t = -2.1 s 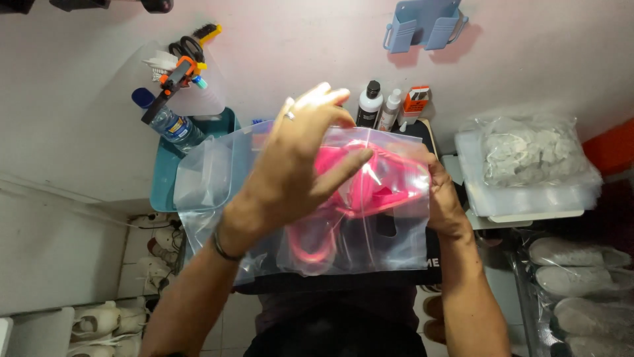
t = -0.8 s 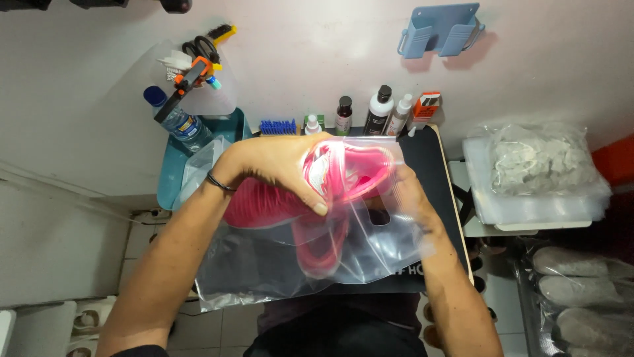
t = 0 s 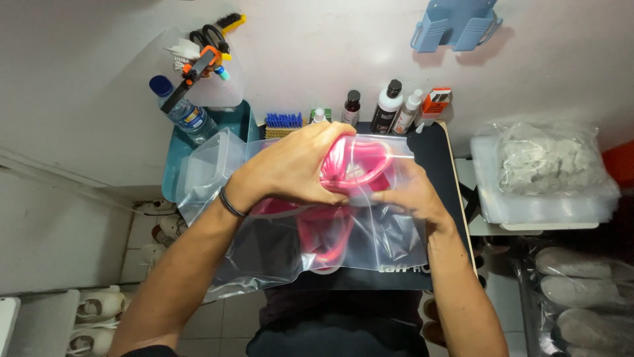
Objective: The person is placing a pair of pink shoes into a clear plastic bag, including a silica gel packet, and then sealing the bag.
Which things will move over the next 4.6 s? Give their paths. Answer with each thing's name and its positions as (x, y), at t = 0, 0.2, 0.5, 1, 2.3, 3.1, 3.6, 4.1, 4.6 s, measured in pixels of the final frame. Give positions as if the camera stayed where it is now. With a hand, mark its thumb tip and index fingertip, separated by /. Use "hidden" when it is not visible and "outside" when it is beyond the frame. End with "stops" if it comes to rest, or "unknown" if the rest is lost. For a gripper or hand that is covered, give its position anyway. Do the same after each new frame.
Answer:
pink sneaker: (327, 177) (329, 178) (325, 176) (319, 176) (349, 197) (329, 201) (327, 190) (325, 196) (308, 207)
pink sneaker: (324, 230) (324, 230) (324, 230) (333, 231) (431, 194) (432, 201) stops
clear plastic zip bag: (302, 213) (302, 215) (308, 212) (303, 210) (311, 209) (301, 218) (290, 221) (292, 226) (285, 230)
left hand: (346, 205)/(359, 131) (346, 201)/(359, 134) (340, 200)/(352, 131) (332, 194)/(342, 127) (373, 218)/(366, 155) (381, 252)/(379, 251) (370, 261)/(374, 255) (395, 278)/(395, 241) (390, 265)/(397, 250)
right hand: (363, 202)/(369, 162) (403, 183)/(400, 154) (374, 223)/(376, 185) (353, 224)/(358, 217) (446, 189)/(429, 182) (387, 181)/(376, 177) (383, 169)/(378, 158) (375, 174)/(374, 167) (384, 149)/(375, 158)

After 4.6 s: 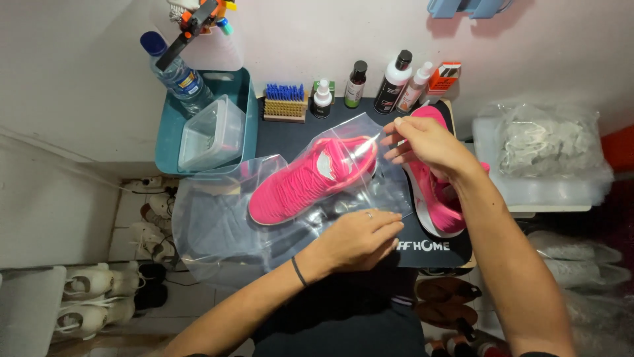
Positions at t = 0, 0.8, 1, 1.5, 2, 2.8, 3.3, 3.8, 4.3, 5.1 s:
pink sneaker: (312, 180) (315, 186) (310, 189) (308, 196) (313, 204) (299, 207) (297, 203) (305, 199) (301, 210) (292, 208)
clear plastic zip bag: (289, 203) (288, 203) (291, 202) (291, 210) (293, 219) (294, 222) (289, 224) (300, 228) (312, 234) (314, 232)
left hand: (397, 239)/(405, 224) (359, 135)/(358, 141) (367, 131)/(367, 140) (375, 140)/(372, 152) (395, 164)/(393, 172) (358, 276)/(388, 257) (344, 262)/(373, 251) (381, 293)/(416, 287) (405, 306)/(440, 302) (356, 234)/(354, 182)
right hand: (395, 120)/(383, 131) (380, 148)/(368, 149) (389, 147)/(374, 158) (401, 163)/(379, 183) (365, 208)/(363, 182) (346, 217)/(341, 177) (339, 227)/(339, 170) (352, 224)/(357, 170) (346, 231)/(347, 178) (341, 220)/(336, 172)

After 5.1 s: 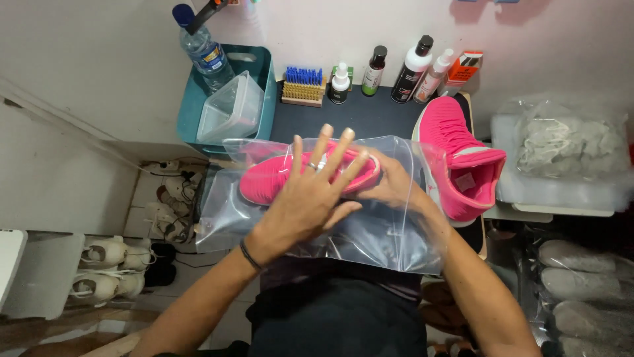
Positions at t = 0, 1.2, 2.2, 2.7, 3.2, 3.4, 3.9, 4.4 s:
pink sneaker: (302, 174) (332, 177) (332, 177) (332, 177) (332, 177) (332, 177) (332, 177) (338, 183)
pink sneaker: (456, 159) (461, 157) (527, 233) (450, 217) (420, 217) (383, 208) (371, 208) (379, 219)
clear plastic zip bag: (322, 203) (340, 196) (338, 196) (343, 196) (340, 205) (332, 205) (332, 205) (339, 206)
left hand: (364, 207)/(365, 153) (409, 206)/(419, 196) (441, 199)/(449, 207) (451, 226)/(453, 221) (466, 251)/(468, 248) (459, 261)/(464, 256) (477, 236)/(475, 236) (330, 216)/(341, 131)
right hand: (350, 195)/(348, 147) (437, 200)/(510, 186) (565, 273)/(580, 225) (484, 252)/(495, 193) (457, 255)/(457, 197) (441, 258)/(437, 200) (427, 247)/(430, 193) (424, 235)/(426, 189)

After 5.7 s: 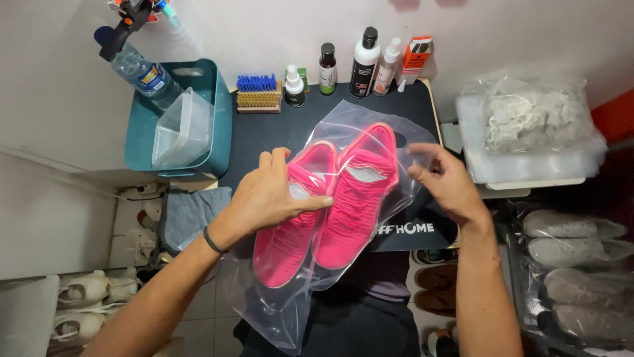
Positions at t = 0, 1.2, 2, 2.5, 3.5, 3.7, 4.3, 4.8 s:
pink sneaker: (292, 216) (305, 214) (303, 229) (304, 223) (302, 222) (301, 222) (283, 235) (252, 320)
pink sneaker: (357, 196) (365, 166) (365, 166) (364, 174) (370, 190) (370, 195) (366, 210) (360, 243)
clear plastic zip bag: (322, 218) (331, 198) (333, 206) (334, 205) (330, 205) (330, 206) (325, 200) (317, 242)
left hand: (329, 202)/(287, 157) (286, 249)/(289, 229) (299, 278)/(287, 236) (277, 252)/(274, 232) (313, 118)/(315, 123) (313, 115)/(317, 121) (285, 117)/(287, 123) (247, 195)/(251, 196)
right hand: (405, 169)/(411, 147) (347, 258)/(350, 249) (346, 274)/(339, 274) (387, 251)/(385, 242) (364, 102)/(366, 113) (362, 100)/(362, 112) (359, 90)/(365, 113) (376, 169)/(366, 174)

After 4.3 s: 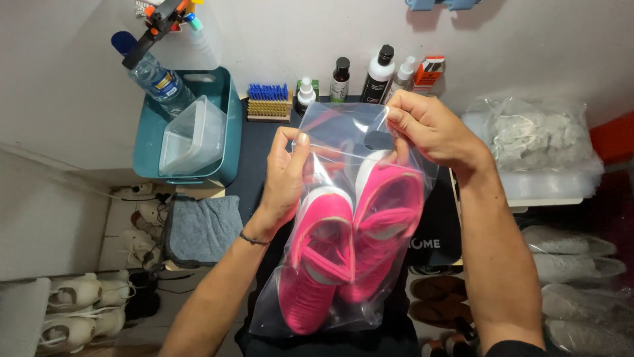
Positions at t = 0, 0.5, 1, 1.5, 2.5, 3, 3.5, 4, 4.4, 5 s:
pink sneaker: (315, 258) (307, 310) (301, 314) (301, 318) (312, 299) (309, 303) (305, 297) (307, 296) (307, 292) (311, 293)
pink sneaker: (378, 226) (375, 261) (365, 270) (366, 289) (374, 281) stops
clear plastic zip bag: (345, 218) (343, 263) (334, 272) (339, 280) (339, 255) (338, 256) (336, 251) (339, 251) (336, 260) (342, 251)
left hand: (309, 133)/(309, 139) (274, 213)/(276, 213) (253, 222)/(253, 218) (247, 237)/(245, 230) (290, 266)/(303, 249) (259, 255)/(290, 246) (262, 239)/(288, 234) (264, 234)/(293, 232) (251, 228)/(271, 233) (248, 226)/(253, 237)
right hand: (385, 111)/(388, 133) (409, 195)/(397, 198) (400, 217)/(384, 223) (440, 238)/(425, 244) (405, 216)/(397, 232) (430, 235)/(407, 236) (438, 222)/(413, 236) (443, 219)/(415, 234) (454, 217)/(434, 230) (459, 218)/(446, 233)

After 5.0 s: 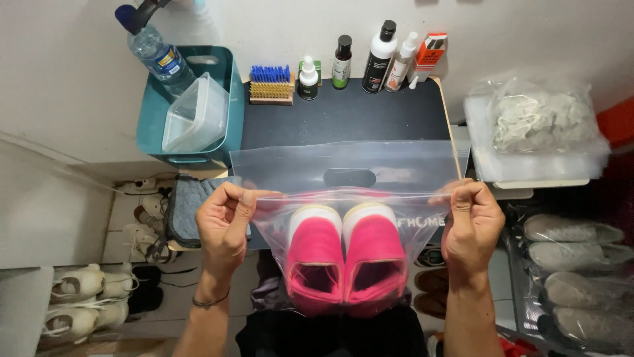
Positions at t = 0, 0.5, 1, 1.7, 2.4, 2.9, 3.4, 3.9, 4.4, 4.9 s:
pink sneaker: (316, 260) (317, 261) (320, 261) (317, 263) (315, 261) (316, 265) (321, 274) (323, 266) stops
pink sneaker: (374, 258) (376, 261) (379, 262) (375, 262) (373, 260) (377, 265) (381, 272) (382, 266) stops
clear plastic zip bag: (347, 218) (347, 221) (350, 222) (347, 223) (346, 222) (348, 223) (349, 232) (353, 225) stops
left hand: (252, 191)/(256, 204) (248, 192)/(254, 202) (246, 190)/(253, 206) (247, 193)/(257, 205) (245, 192)/(250, 206) (244, 185)/(248, 183) (440, 206)/(439, 151) (418, 193)/(441, 152) (420, 190)/(447, 149) (412, 193)/(439, 152)
right hand: (465, 185)/(451, 201) (462, 193)/(447, 206) (459, 192)/(448, 202) (452, 193)/(439, 192) (446, 190)/(439, 202) (436, 195)/(426, 198) (440, 196)/(431, 204) (429, 196)/(426, 198) stops

